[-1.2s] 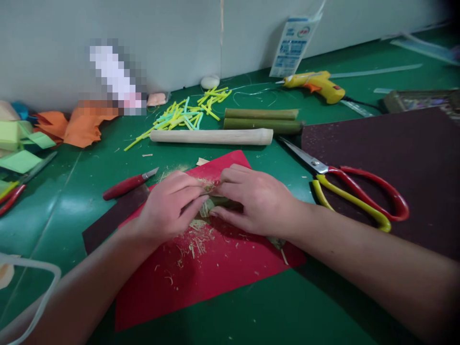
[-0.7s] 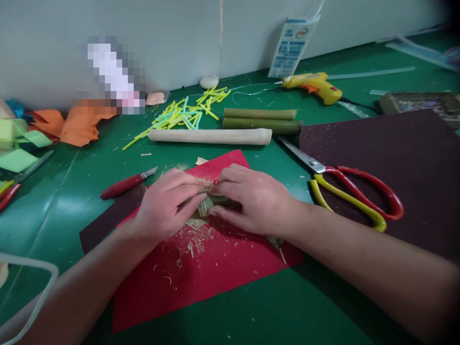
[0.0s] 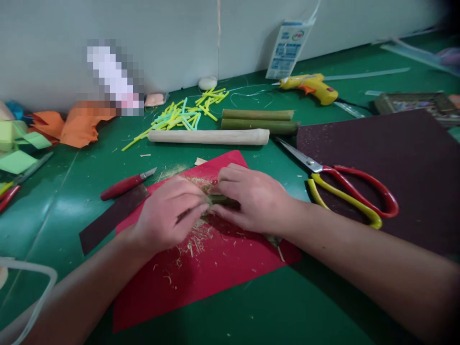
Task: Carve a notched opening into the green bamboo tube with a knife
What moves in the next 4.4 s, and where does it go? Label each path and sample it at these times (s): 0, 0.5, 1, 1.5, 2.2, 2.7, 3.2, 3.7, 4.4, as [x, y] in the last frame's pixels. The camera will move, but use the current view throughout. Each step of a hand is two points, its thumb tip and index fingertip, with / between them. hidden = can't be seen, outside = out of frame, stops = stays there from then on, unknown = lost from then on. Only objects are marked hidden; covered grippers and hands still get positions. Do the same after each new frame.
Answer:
left hand: [203, 203]/[207, 203] [202, 202]/[209, 201] [201, 202]/[214, 196] [203, 202]/[213, 188] [206, 214]/[210, 193] [206, 209]/[206, 210] [203, 206]/[205, 209] [203, 207]/[202, 209] [205, 203]/[204, 207]
right hand: [214, 208]/[218, 200] [215, 214]/[215, 198] [224, 202]/[219, 193] [214, 216]/[214, 199] [212, 207]/[209, 198] [212, 211]/[212, 201] [208, 209]/[212, 203] [217, 208]/[215, 199] [210, 205]/[210, 194]

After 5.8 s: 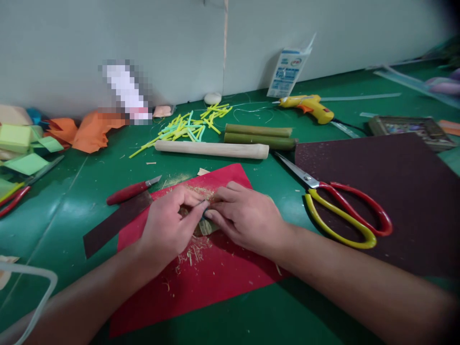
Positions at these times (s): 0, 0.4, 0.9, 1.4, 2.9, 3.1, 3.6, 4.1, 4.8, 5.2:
short green bamboo tube with a node: [211, 225] [214, 221] [215, 211] [216, 209] [215, 214] [215, 213] [213, 214] [214, 213] [215, 217] [216, 219]
small folded blue-backed sandpaper piece: [202, 208] [193, 204] [200, 210] [203, 210] [194, 210] [196, 211] [192, 214] [197, 209] [198, 216] [200, 221]
left hand: [205, 207]/[206, 210] [194, 198]/[192, 197] [203, 202]/[200, 200] [204, 207]/[204, 205] [193, 210]/[201, 208] [190, 211]/[203, 211] [183, 210]/[197, 213] [194, 212]/[207, 208] [192, 214]/[205, 216] [197, 218]/[205, 218]
right hand: [209, 213]/[211, 212] [213, 235]/[211, 211] [217, 218]/[218, 206] [217, 214]/[218, 205] [215, 219]/[214, 207] [216, 219]/[214, 208] [216, 219]/[216, 209] [217, 219]/[214, 207] [218, 223]/[214, 211] [219, 224]/[215, 213]

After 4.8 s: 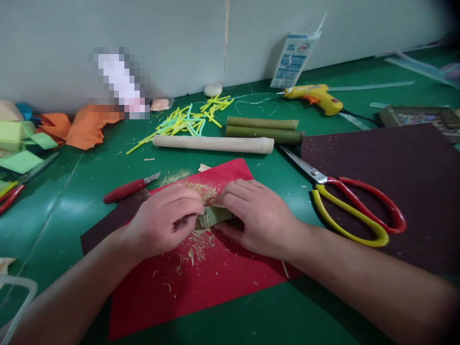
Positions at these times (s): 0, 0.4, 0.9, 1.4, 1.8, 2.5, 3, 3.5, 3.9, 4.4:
small folded blue-backed sandpaper piece: [200, 215] [202, 220] [205, 217] [205, 223] [203, 217] [200, 209] [194, 205] [195, 196] [199, 201] [200, 224]
left hand: [193, 213]/[207, 215] [198, 217]/[207, 217] [202, 219]/[209, 218] [204, 219]/[209, 221] [203, 223]/[209, 228] [202, 210]/[205, 207] [201, 214]/[206, 198] [199, 195]/[193, 192] [204, 205]/[198, 200] [197, 218]/[210, 220]

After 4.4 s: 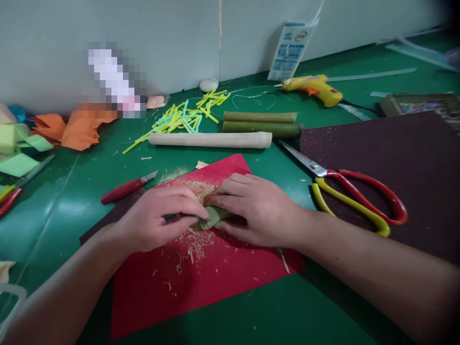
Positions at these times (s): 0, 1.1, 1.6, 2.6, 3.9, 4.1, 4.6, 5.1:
short green bamboo tube with a node: [217, 215] [219, 215] [216, 215] [215, 207] [221, 198] stops
small folded blue-backed sandpaper piece: [198, 221] [202, 222] [200, 212] [192, 196] [204, 198] [203, 196] [206, 198] [203, 195]
left hand: [195, 216]/[208, 217] [204, 224]/[213, 220] [201, 213]/[209, 212] [195, 200]/[201, 198] [203, 200]/[211, 196] stops
right hand: [219, 223]/[209, 205] [220, 222]/[210, 206] [219, 223]/[209, 206] [219, 216]/[212, 202] [216, 205]/[224, 199] stops

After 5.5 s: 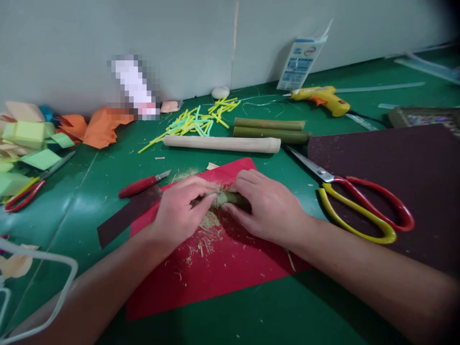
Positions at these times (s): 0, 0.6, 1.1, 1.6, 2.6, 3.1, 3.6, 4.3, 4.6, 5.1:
small folded blue-backed sandpaper piece: [214, 195] [209, 194] [208, 188] [204, 187] [215, 195] [213, 194] [212, 196] [205, 197] [207, 204] [208, 204]
left hand: [214, 196]/[221, 196] [212, 194]/[218, 194] [212, 188]/[215, 192] [213, 188]/[210, 186] [212, 200]/[217, 197] [214, 200]/[212, 199] [213, 197]/[211, 188] [208, 199]/[213, 196] [209, 206]/[216, 203] [211, 207]/[217, 205]
right hand: [227, 203]/[234, 199] [228, 203]/[236, 199] [228, 203]/[233, 197] [228, 205]/[233, 199] [228, 206]/[231, 199] [229, 206]/[234, 202] [228, 207]/[236, 203] [230, 211]/[231, 203] stops

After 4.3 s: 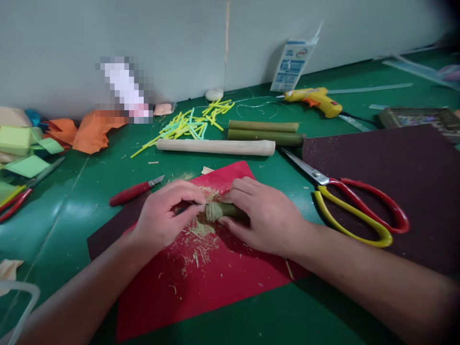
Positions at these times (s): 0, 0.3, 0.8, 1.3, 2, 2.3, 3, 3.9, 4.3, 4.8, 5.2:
small folded blue-backed sandpaper piece: [199, 204] [201, 212] [202, 211] [205, 215] [211, 216] [208, 213] [211, 217] [205, 214] [205, 217] [204, 210] [215, 224]
left hand: [202, 206]/[207, 203] [203, 213]/[210, 210] [205, 214]/[211, 213] [203, 218]/[212, 216] [205, 221]/[214, 219] [204, 219]/[212, 216] [205, 225]/[213, 221] [205, 216]/[210, 218] [206, 218]/[211, 219] [205, 217]/[211, 220] [207, 222]/[214, 224]

